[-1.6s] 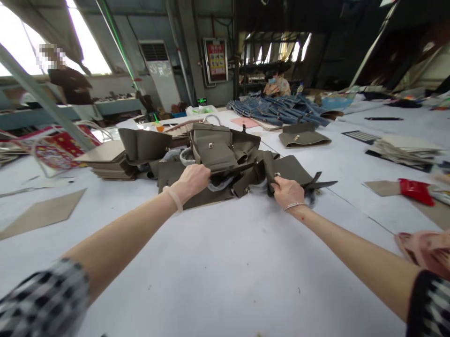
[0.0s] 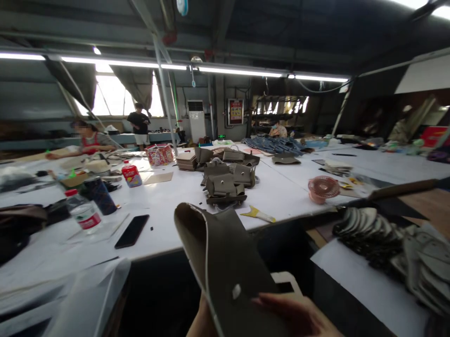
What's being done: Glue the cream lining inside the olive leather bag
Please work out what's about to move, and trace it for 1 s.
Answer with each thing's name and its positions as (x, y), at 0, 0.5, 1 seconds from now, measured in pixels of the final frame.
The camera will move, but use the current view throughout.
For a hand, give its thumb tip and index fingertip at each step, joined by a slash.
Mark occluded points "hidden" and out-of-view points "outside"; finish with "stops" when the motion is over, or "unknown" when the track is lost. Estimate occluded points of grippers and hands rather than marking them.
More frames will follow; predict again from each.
olive leather bag: (229, 271) (265, 257) (282, 327)
right hand: outside/(271, 295) (250, 273)/(241, 265) (313, 271)/(289, 295)

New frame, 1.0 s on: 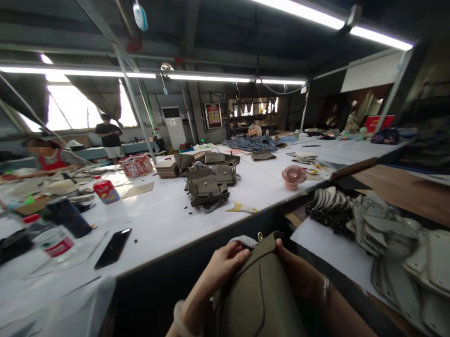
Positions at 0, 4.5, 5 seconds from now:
olive leather bag: (259, 290) (247, 276) (246, 268)
left hand: (248, 251)/(249, 249) (213, 270)/(230, 264) (216, 258)/(212, 271)
right hand: (277, 239)/(262, 263) (267, 272)/(262, 275) unknown

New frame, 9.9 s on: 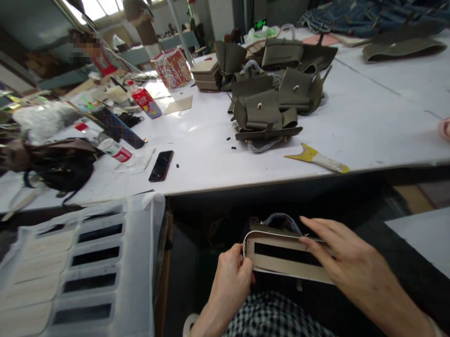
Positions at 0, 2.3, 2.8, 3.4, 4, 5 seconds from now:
olive leather bag: (288, 253) hidden hidden hidden hidden outside
cream oblong lining panel: (11, 316) outside outside outside outside hidden
translucent slotted plastic tray: (84, 267) (84, 267) (84, 267) outside outside (70, 331)
left hand: (248, 260)/(251, 264) outside outside outside outside (111, 335)/(125, 311)

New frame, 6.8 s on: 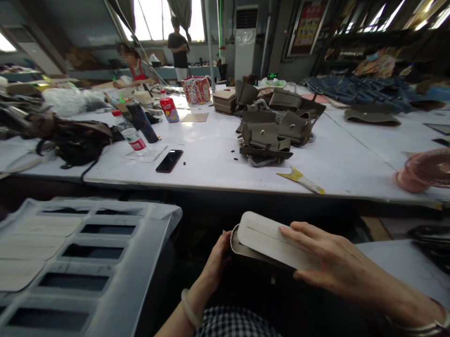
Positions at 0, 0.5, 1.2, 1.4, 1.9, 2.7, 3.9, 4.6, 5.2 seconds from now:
right hand: (302, 263)/(281, 227) (295, 246)/(280, 221) (290, 270)/(267, 240) (282, 257)/(269, 237) (278, 253)/(270, 243) (255, 245)/(243, 239) (260, 249)/(250, 243) (250, 263)/(247, 241) (255, 241)/(243, 241)

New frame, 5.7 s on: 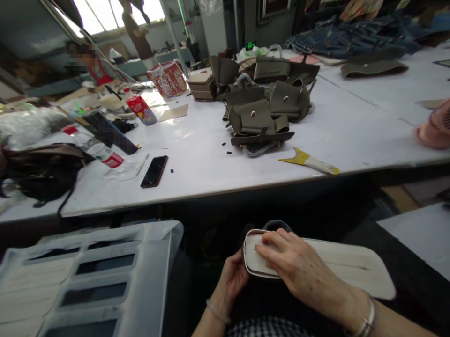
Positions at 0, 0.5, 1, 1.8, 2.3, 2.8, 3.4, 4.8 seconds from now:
olive leather bag: (285, 286) (285, 283) (285, 288) (291, 286) (290, 289) (288, 293) (290, 288) (298, 283)
cream oblong lining panel: (320, 263) (314, 263) (310, 260) (321, 264) (322, 263) (322, 264) (321, 265) (326, 266)
left hand: (248, 248)/(254, 237) (261, 244)/(273, 241) (259, 244)/(270, 246) (250, 252)/(250, 238) (240, 243)/(245, 246) (239, 244)/(254, 242) (240, 244)/(252, 236) (255, 246)/(257, 236)

